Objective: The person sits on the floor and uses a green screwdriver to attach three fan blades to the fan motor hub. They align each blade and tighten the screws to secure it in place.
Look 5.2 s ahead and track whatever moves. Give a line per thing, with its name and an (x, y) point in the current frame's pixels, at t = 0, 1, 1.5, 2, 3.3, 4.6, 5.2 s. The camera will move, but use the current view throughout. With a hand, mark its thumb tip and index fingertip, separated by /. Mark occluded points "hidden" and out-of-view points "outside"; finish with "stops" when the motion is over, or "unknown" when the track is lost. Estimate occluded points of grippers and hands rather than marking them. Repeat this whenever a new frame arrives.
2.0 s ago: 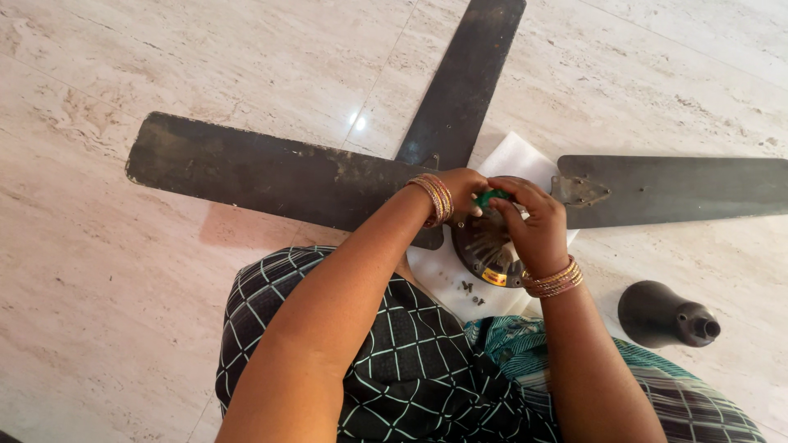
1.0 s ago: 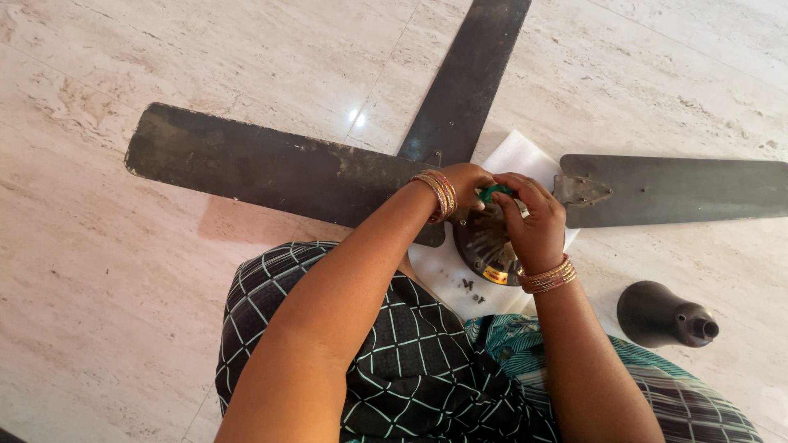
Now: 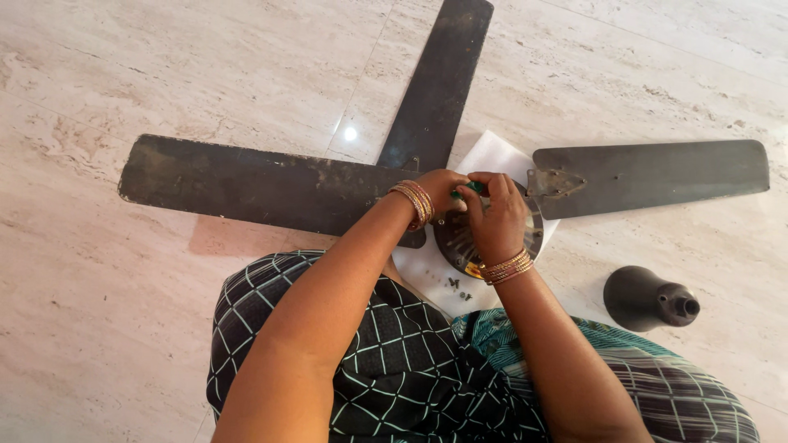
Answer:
green-handled screwdriver: (469, 190) (416, 201) (444, 237) (456, 244) (457, 210) stops
round dark fan motor hub: (485, 230) (485, 230) (498, 231) (496, 229) (521, 230) (506, 225) (530, 243)
dark fan blade with chipped edges: (271, 191) (271, 191) (292, 200) (285, 194) (578, 67) (621, 95) (697, 148)
dark fan blade: (649, 176) (649, 176) (649, 176) (649, 176) (649, 176) (670, 191) (660, 201)
left hand: (465, 208)/(469, 195) (438, 205)/(437, 212) (463, 244)/(453, 255) (473, 248)/(466, 257) (469, 213)/(462, 216) (465, 222)/(446, 209) (466, 217)/(452, 205)
right hand: (460, 186)/(475, 181) (591, 270)/(601, 256) (544, 270)/(546, 256) (533, 254)/(546, 218) (519, 255)/(517, 246) (592, 230)/(598, 221) (563, 244)/(559, 241)

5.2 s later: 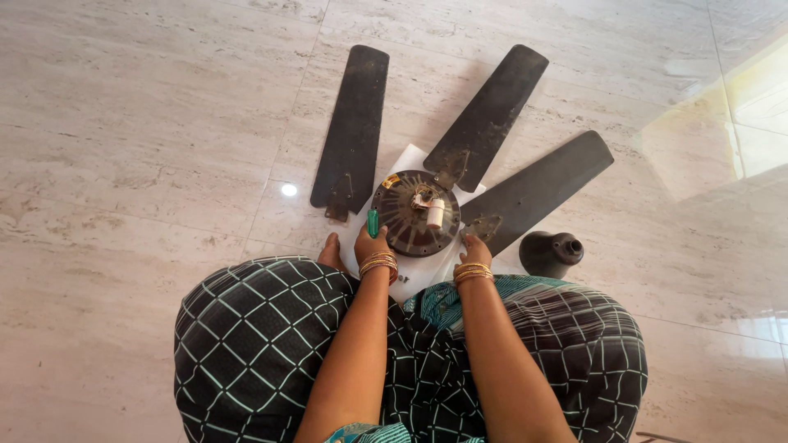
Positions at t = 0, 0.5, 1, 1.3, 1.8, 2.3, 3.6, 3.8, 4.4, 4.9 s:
green-handled screwdriver: (373, 225) (372, 226) (367, 228) (342, 213) (343, 230) (344, 252) (457, 224) (450, 226) (447, 228) (430, 217)
dark fan blade: (537, 191) (541, 189) (575, 168) (596, 74) (239, 132) (272, 188) (223, 190) (234, 195) (248, 203) (287, 191)
left hand: (384, 224)/(371, 218) (384, 226)/(373, 220) (381, 227)/(374, 233) (359, 203)/(327, 193) (331, 221)/(342, 221) (337, 208)/(348, 207) (329, 206)/(324, 213) (325, 208)/(319, 222) (329, 210)/(319, 225) (354, 201)/(351, 200)
right hand: (470, 235)/(468, 235) (484, 232)/(477, 234) (497, 220)/(504, 221) (494, 205)/(499, 199) (413, 238)/(403, 230) (396, 240)/(381, 237) (452, 218)/(444, 219) (439, 225)/(439, 221) (428, 216)/(454, 202) (423, 223)/(427, 192)

